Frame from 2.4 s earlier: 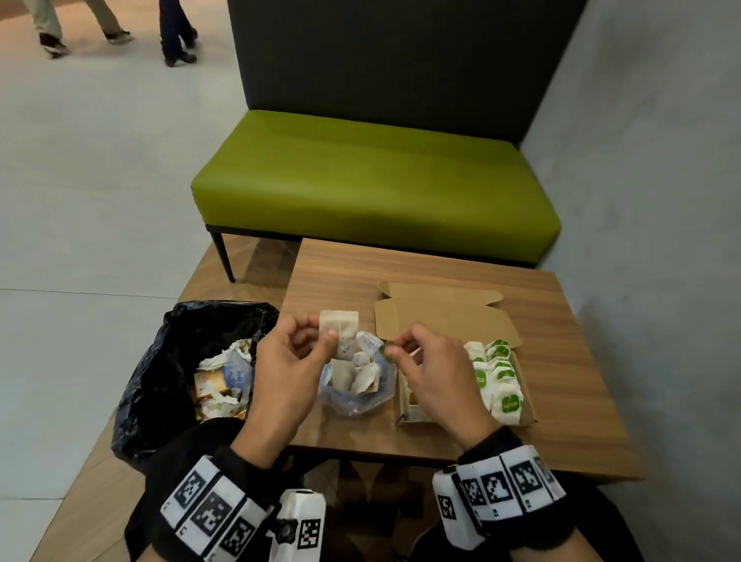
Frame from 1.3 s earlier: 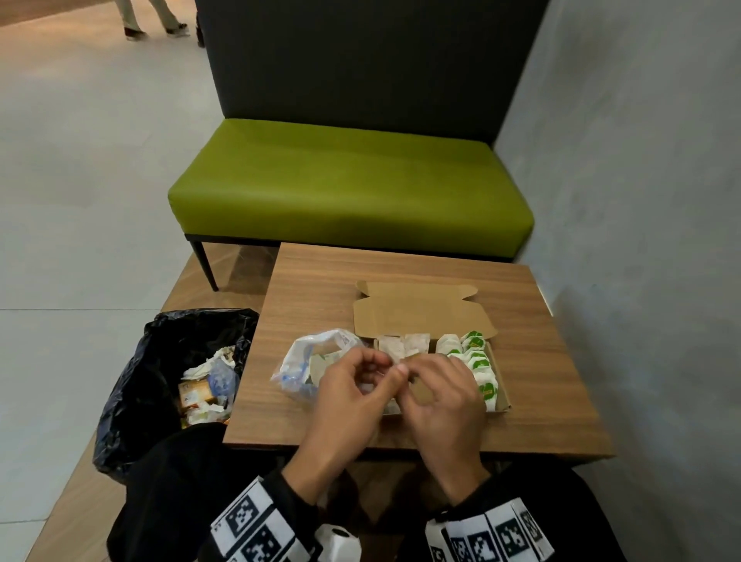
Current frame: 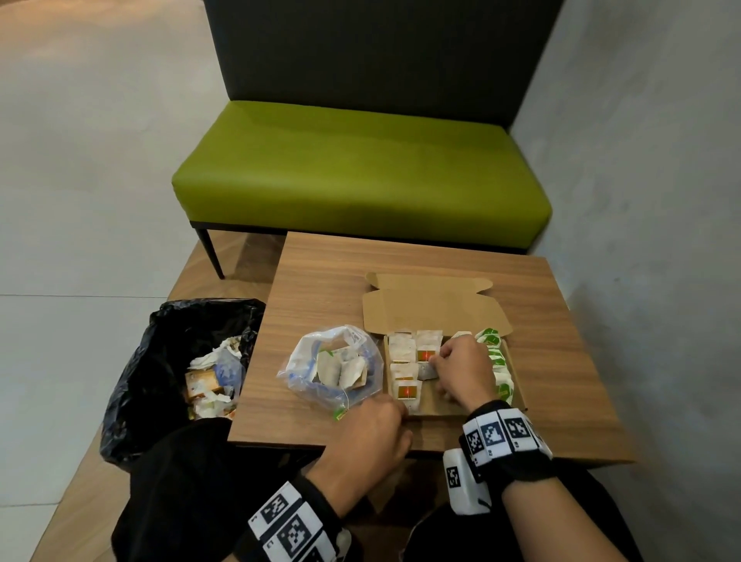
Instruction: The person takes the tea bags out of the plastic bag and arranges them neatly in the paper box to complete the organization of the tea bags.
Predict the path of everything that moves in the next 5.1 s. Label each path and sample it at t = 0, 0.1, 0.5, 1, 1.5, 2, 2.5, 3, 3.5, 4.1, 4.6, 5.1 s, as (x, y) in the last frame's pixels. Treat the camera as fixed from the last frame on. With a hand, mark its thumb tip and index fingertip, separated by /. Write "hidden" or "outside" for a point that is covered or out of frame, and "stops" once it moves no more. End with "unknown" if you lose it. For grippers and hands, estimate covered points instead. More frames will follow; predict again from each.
clear plastic bag: (332, 367) (332, 367) (332, 367) (332, 367) (332, 367) (332, 367) (332, 367) (332, 367) (332, 367) (332, 367) (332, 361) (353, 366)
tea bag with green tag: hidden hidden (355, 369) (353, 371) (418, 382) (483, 374) (469, 387) (469, 378) (467, 370) stops
left hand: (413, 423)/(414, 409) (414, 419)/(416, 408) (371, 369)/(349, 357) (362, 374)/(341, 396) (418, 380)/(417, 379) (434, 422)/(439, 396) (433, 424)/(438, 403) (433, 424)/(437, 405) (434, 424)/(438, 403) (359, 369)/(347, 378) (369, 379)/(353, 385) (351, 368)/(347, 389)
right hand: (432, 356)/(437, 370) (434, 355)/(436, 365) (391, 347)/(388, 339) (362, 378)/(355, 335) (422, 382)/(419, 351) (491, 366)/(487, 361) (465, 377)/(467, 361) (456, 396)/(469, 358) (465, 377)/(474, 362) (384, 368)/(390, 358) (368, 369)/(373, 355) (369, 358)/(380, 357)

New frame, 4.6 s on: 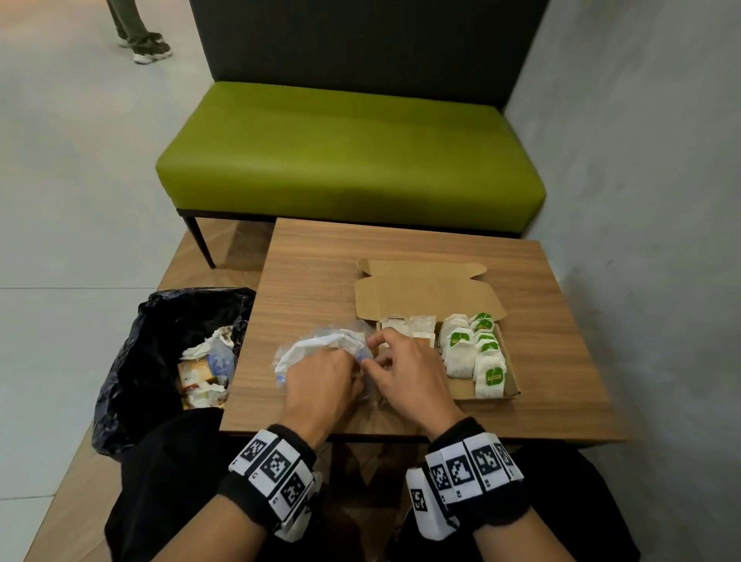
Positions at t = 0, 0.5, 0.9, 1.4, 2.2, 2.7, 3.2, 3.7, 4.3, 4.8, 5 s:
clear plastic bag: (322, 349) (343, 353) (331, 376) stops
tea bag with orange tag: hidden (341, 352) (348, 354) (417, 367) (424, 353) stops
tea bag with green tag: (322, 359) (322, 359) (322, 359) (322, 359) (322, 359) (322, 359) (319, 366) (335, 383) (350, 398) (352, 419) (356, 414)
left hand: (362, 366)/(346, 372) (343, 356)/(340, 376) (332, 357)/(346, 367) (410, 379)/(410, 369) (417, 411)/(421, 384) (383, 384)/(378, 371) (320, 406)/(317, 408) (342, 373)/(340, 382) (377, 396)/(381, 389) (357, 406)/(373, 389) (363, 414)/(381, 413)
right hand: (361, 356)/(365, 342) (361, 345)/(373, 343) (352, 377)/(358, 351) (411, 375)/(415, 362) (428, 347)/(430, 347) (429, 339)/(436, 333) (368, 369)/(367, 359) (325, 390)/(332, 384) (372, 312)/(376, 324) (411, 266)/(408, 270) (415, 267)/(413, 270)

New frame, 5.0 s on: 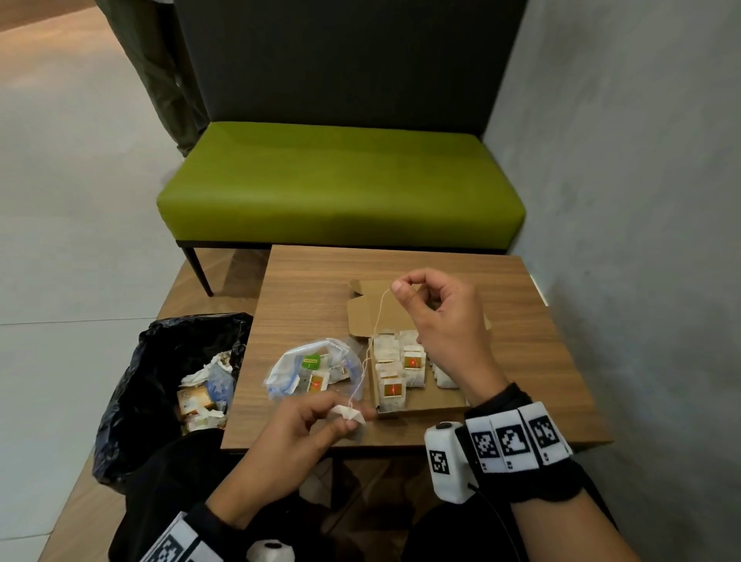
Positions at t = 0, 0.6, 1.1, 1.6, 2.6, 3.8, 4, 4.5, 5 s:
tea bag with green tag: (347, 418) (312, 316) (303, 324) (362, 363) (371, 450) (371, 391) (375, 395) (377, 391) (389, 398)
left hand: (355, 421)/(371, 418) (312, 305)/(322, 300) (301, 305)/(312, 307) (365, 349)/(375, 344) (388, 424)/(379, 438) (371, 377)/(380, 383) (375, 381)/(384, 395) (376, 374)/(382, 396) (390, 387)/(397, 412)
right hand: (396, 282)/(395, 286) (345, 407)/(346, 384) (352, 427)/(338, 422) (347, 386)/(342, 370) (397, 353)/(370, 369) (391, 488)/(384, 479) (383, 492)/(368, 475) (394, 477)/(418, 487) (363, 475)/(357, 468)

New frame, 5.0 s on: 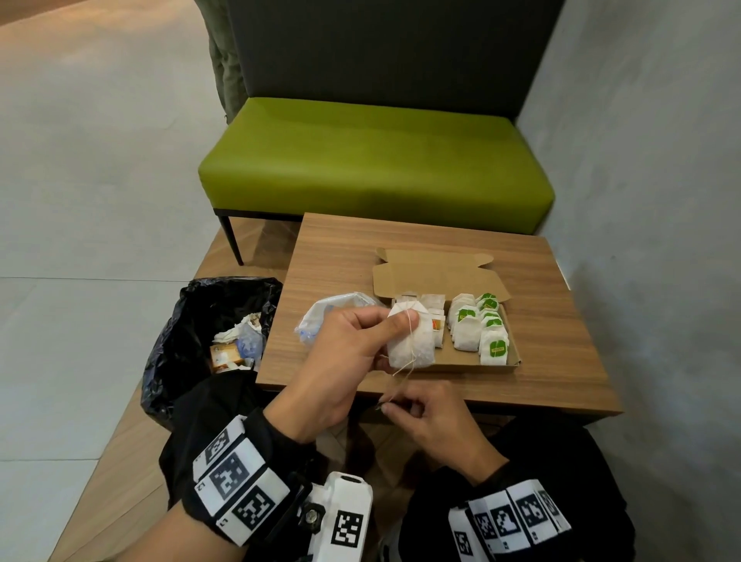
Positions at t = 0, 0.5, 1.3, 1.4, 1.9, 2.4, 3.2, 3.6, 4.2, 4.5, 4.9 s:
clear plastic bag: (330, 313) (330, 313) (330, 313) (330, 313) (330, 313) (330, 313) (330, 313) (342, 311) (337, 307) (344, 342) (379, 402)
tea bag with green tag: (411, 335) (411, 391) (408, 384) (406, 383) (436, 360) (468, 336) stops
left hand: (414, 317)/(419, 337) (421, 373)/(423, 384) (404, 376)/(415, 378) (407, 377)/(416, 376) (436, 358)/(438, 351) (441, 369)/(442, 345) (421, 343)/(426, 331) (337, 326)/(335, 321) (328, 305)/(318, 292) (318, 325)/(335, 336) (357, 371)/(364, 388)
right hand: (382, 408)/(377, 401) (432, 326)/(423, 307) (422, 374)/(414, 360) (421, 375)/(411, 362) (442, 360)/(443, 350) (479, 332)/(476, 327) (480, 316)/(478, 304) (347, 332)/(343, 322) (354, 312)/(354, 300) (376, 318)/(374, 333) (410, 357)/(393, 374)

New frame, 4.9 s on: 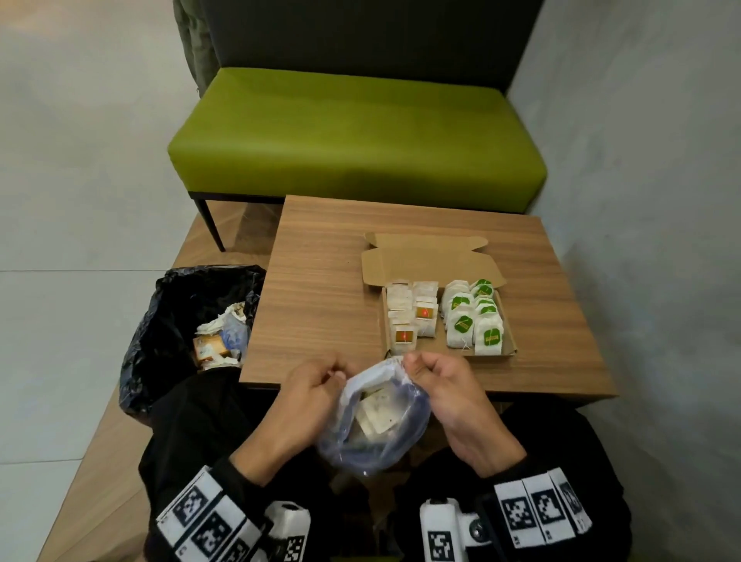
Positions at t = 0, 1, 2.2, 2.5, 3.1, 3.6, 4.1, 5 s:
clear plastic bag: (374, 417) (429, 466) (413, 409) (412, 401) (381, 378) (335, 310) (328, 292) (328, 292)
tea bag with orange tag: hidden hidden hidden hidden (408, 344) (397, 306) (405, 306) (462, 321)
speckled tea bag with orange tag: hidden hidden hidden hidden (404, 353) (394, 317) (389, 324) (387, 319)
left hand: (348, 370)/(356, 388) (439, 413)/(429, 385) (383, 406)/(402, 367) (397, 389)/(411, 361) (346, 359)/(360, 327) (316, 297)/(316, 273) (388, 322)/(398, 324) (383, 318)/(387, 316)
right hand: (404, 353)/(386, 371) (436, 385)/(423, 396) (397, 391)/(406, 361) (390, 390)/(406, 387) (399, 354)/(400, 352) (406, 318)/(412, 310) (409, 328)/(403, 307) (457, 314)/(463, 308)

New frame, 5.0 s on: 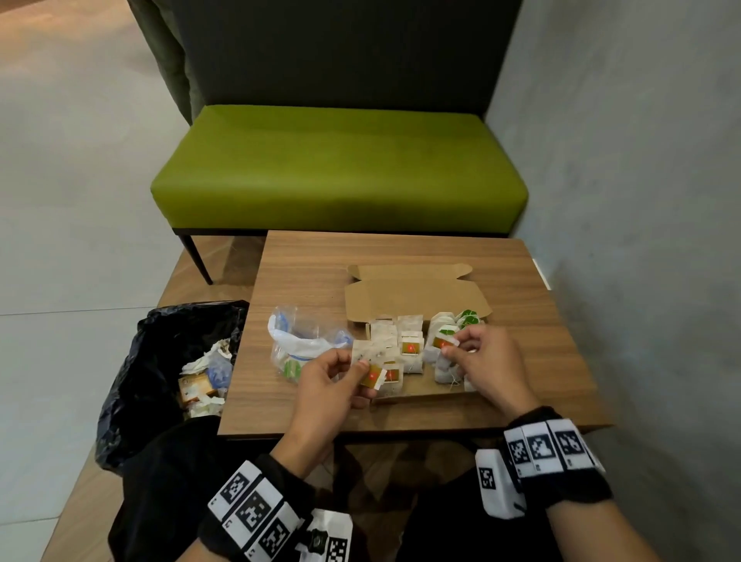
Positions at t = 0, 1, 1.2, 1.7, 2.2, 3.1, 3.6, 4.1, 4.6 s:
tea bag with orange tag: (447, 357) (411, 361) stops
speckled tea bag with orange tag: (368, 362) (372, 371) (372, 369) (374, 366) (382, 376) (371, 371) (365, 383) (380, 392) (407, 382)
left hand: (364, 360)/(368, 358) (368, 370)/(373, 369) (368, 370)/(372, 366) (369, 369)/(370, 368) (373, 376)/(376, 384) (360, 366)/(364, 370) (358, 386)/(366, 376) (375, 393)/(384, 390) (402, 390)/(410, 387)
right hand: (443, 349)/(448, 343) (406, 367)/(417, 352) (412, 363)/(424, 342) (359, 405)/(356, 395) (359, 420)/(374, 364) (354, 437)/(347, 434) (369, 440)/(366, 404) (378, 400)/(396, 401) (410, 390)/(418, 394)

